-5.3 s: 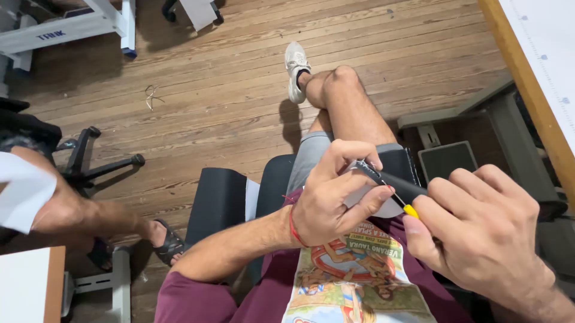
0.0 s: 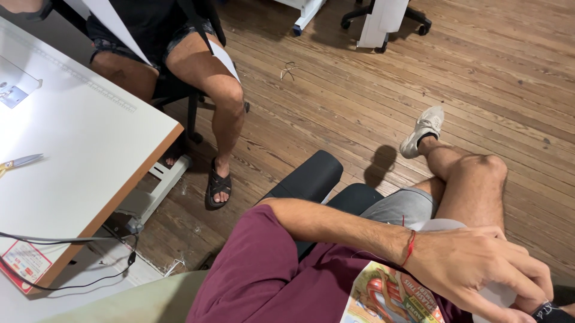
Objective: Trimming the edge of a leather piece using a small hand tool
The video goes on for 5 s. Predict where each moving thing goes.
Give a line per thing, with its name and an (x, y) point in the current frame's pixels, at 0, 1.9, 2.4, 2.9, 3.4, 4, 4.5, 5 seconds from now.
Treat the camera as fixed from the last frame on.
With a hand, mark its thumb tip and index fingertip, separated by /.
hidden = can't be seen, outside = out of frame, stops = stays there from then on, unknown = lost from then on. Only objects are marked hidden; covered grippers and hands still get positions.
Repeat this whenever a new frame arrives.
yellow-handled seam ripper: hidden hidden hidden outside outside outside (542, 311) (533, 293)
black leather piece stitched to white panel: (535, 310) (537, 311) (532, 305) outside (539, 322) (537, 285) (525, 276) (526, 261)
left hand: outside/(510, 315) outside/(523, 320) (531, 318)/(532, 317) (537, 303)/(543, 302) (543, 296)/(525, 303) (539, 262)/(522, 264) (532, 267)/(508, 260) (535, 262)/(524, 256)

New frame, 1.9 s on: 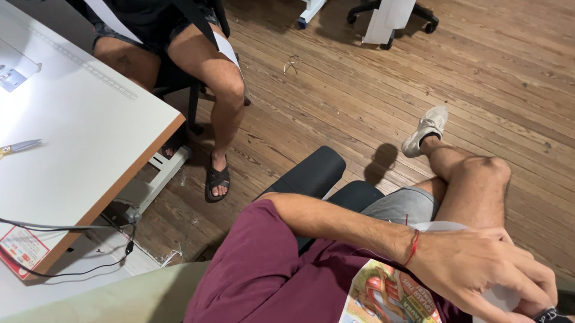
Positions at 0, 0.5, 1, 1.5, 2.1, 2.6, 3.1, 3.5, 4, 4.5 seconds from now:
yellow-handled seam ripper: hidden hidden outside outside outside (542, 311) (532, 293) outside outside outside
black leather piece stitched to white panel: (535, 311) (530, 305) outside (537, 322) (538, 286) (526, 276) (529, 262) (541, 278) (513, 304) (517, 306)
left hand: outside/(520, 320) (528, 318)/(529, 317) (536, 304)/(541, 303) (544, 297)/(525, 304) (541, 264)/(524, 264) (534, 268)/(510, 261) (537, 263)/(526, 257) (541, 266)/(532, 258) (531, 282)/(512, 279) (529, 287)/(512, 285)

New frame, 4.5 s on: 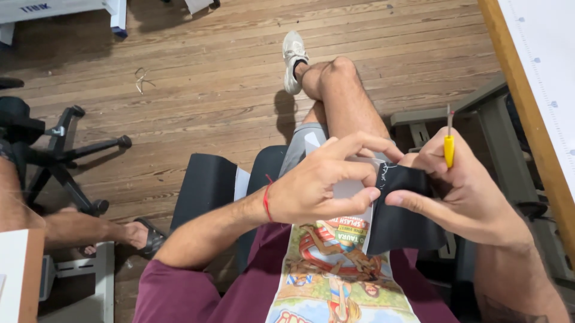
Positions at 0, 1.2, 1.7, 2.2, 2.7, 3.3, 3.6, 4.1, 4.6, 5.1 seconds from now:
yellow-handled seam ripper: (449, 147) (395, 196) (388, 183) (450, 136) (426, 156) (450, 131) (442, 116) (395, 206) (390, 203) (407, 194)
black leather piece stitched to white panel: (388, 205) (371, 171) (368, 162) (375, 191) (381, 221) (394, 206) (386, 197) (372, 170) (368, 170) (376, 174)
left hand: (378, 192)/(371, 196) (372, 174)/(369, 172) (371, 171)/(368, 169) (374, 181)/(369, 186) (367, 198)/(357, 205) (384, 197)/(380, 202) (381, 185)/(378, 190) (372, 178)/(364, 176) (371, 182)/(364, 178) (384, 193)/(377, 183)
right hand: (394, 196)/(441, 174) (392, 195)/(424, 222) (389, 195)/(407, 203) (429, 169)/(417, 154) (382, 205)/(421, 184) (402, 188)/(444, 160) (401, 161)/(414, 124) (390, 206)/(425, 230) (384, 206)/(414, 226) (406, 204)/(411, 215)

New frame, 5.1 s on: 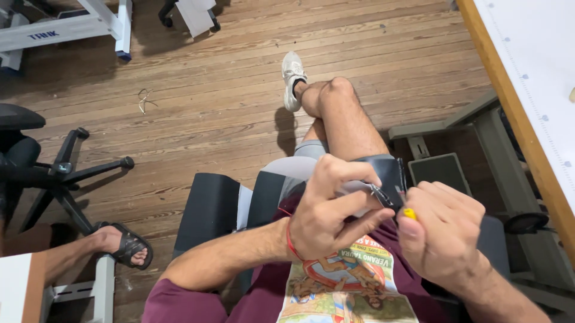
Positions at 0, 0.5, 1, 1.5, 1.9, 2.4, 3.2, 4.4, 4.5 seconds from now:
yellow-handled seam ripper: (408, 212) (419, 158) (436, 158) (437, 151) (448, 188) (396, 221) (460, 213) (407, 136) (414, 141)
black leather piece stitched to white panel: (377, 193) (388, 218) (389, 221) (397, 221) (381, 196) (374, 187) (381, 192) (382, 228) (384, 228)
left hand: (385, 211)/(379, 201) (381, 206)/(373, 210) (377, 200)/(369, 214) (382, 214)/(377, 225) (371, 187)/(374, 195) (372, 195)/(364, 198) (378, 194)/(369, 196) (382, 215)/(379, 221) (378, 211)/(375, 217)
right hand: (408, 222)/(413, 232) (386, 213)/(419, 189) (394, 205)/(430, 189) (398, 208)/(434, 182) (438, 198)/(442, 195) (392, 226)/(423, 248) (465, 218)/(450, 244) (369, 188)/(379, 154) (376, 182)/(386, 146)

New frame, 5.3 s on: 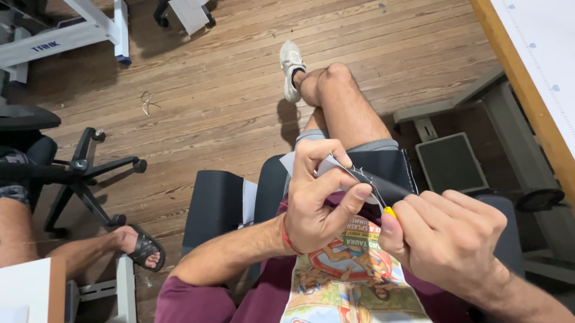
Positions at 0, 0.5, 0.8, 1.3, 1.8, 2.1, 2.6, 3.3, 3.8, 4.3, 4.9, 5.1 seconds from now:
yellow-handled seam ripper: (388, 211) (392, 197) (395, 211) (391, 208) (386, 201) (433, 185) (410, 143) (439, 146) (419, 115) (391, 212) (391, 202) (431, 199)
black leather piece stitched to white panel: (368, 182) (365, 177) (368, 176) (369, 178) (368, 175) (376, 187) (382, 194) (395, 199) (382, 195) (369, 175) (370, 173) (373, 177)
left hand: (362, 189)/(357, 190) (362, 186)/(356, 187) (355, 176)/(351, 178) (359, 184)/(352, 183) (362, 184)/(355, 184) (367, 186)/(361, 188) (368, 192)/(352, 200) (379, 203)/(363, 217) (377, 201)/(377, 209) (364, 188)/(360, 187) (370, 192)/(366, 187) (387, 198)/(380, 191)
right hand: (387, 221)/(413, 239) (402, 204)/(406, 225) (405, 220)/(421, 236) (390, 214)/(415, 232) (390, 211)/(403, 220) (432, 194)/(415, 200) (379, 205)/(404, 172) (399, 201)/(436, 177) (394, 180)/(395, 122) (394, 222)/(422, 238) (396, 215)/(412, 223) (436, 209)/(427, 222)

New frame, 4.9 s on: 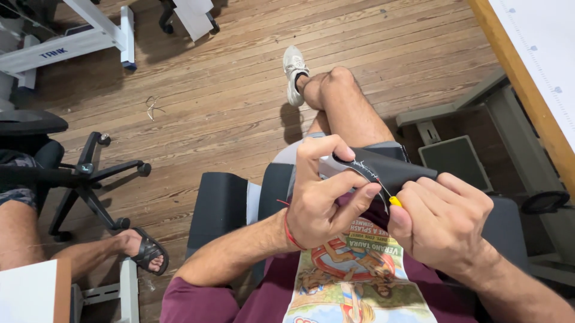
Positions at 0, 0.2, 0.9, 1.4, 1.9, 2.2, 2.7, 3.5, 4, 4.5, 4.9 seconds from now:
yellow-handled seam ripper: (394, 200) (433, 196) (420, 141) (434, 129) (448, 158) (397, 204) (396, 206) (448, 213) (471, 82) (487, 131) (511, 94)
black leather piece stitched to white panel: (373, 170) (376, 175) (400, 198) (404, 191) (377, 177) (372, 170) (371, 170) (365, 164) (396, 114) (396, 168) (405, 175)
left hand: (373, 190)/(369, 185) (390, 195)/(383, 188) (381, 199)/(376, 210) (388, 203)/(382, 211) (373, 181)/(367, 183) (370, 179)/(363, 178) (374, 186)/(368, 182) (350, 157)/(347, 160) (393, 203)/(403, 175) (393, 171)/(408, 112) (413, 166)/(404, 128)
right hand: (399, 212)/(415, 220) (439, 205)/(430, 219) (394, 204)/(419, 173) (404, 199)/(434, 159) (443, 175)/(442, 171) (395, 213)/(426, 230) (394, 209)/(420, 227) (398, 219)/(433, 214) (422, 118)/(456, 111) (407, 189)/(468, 156) (446, 146)/(468, 129)

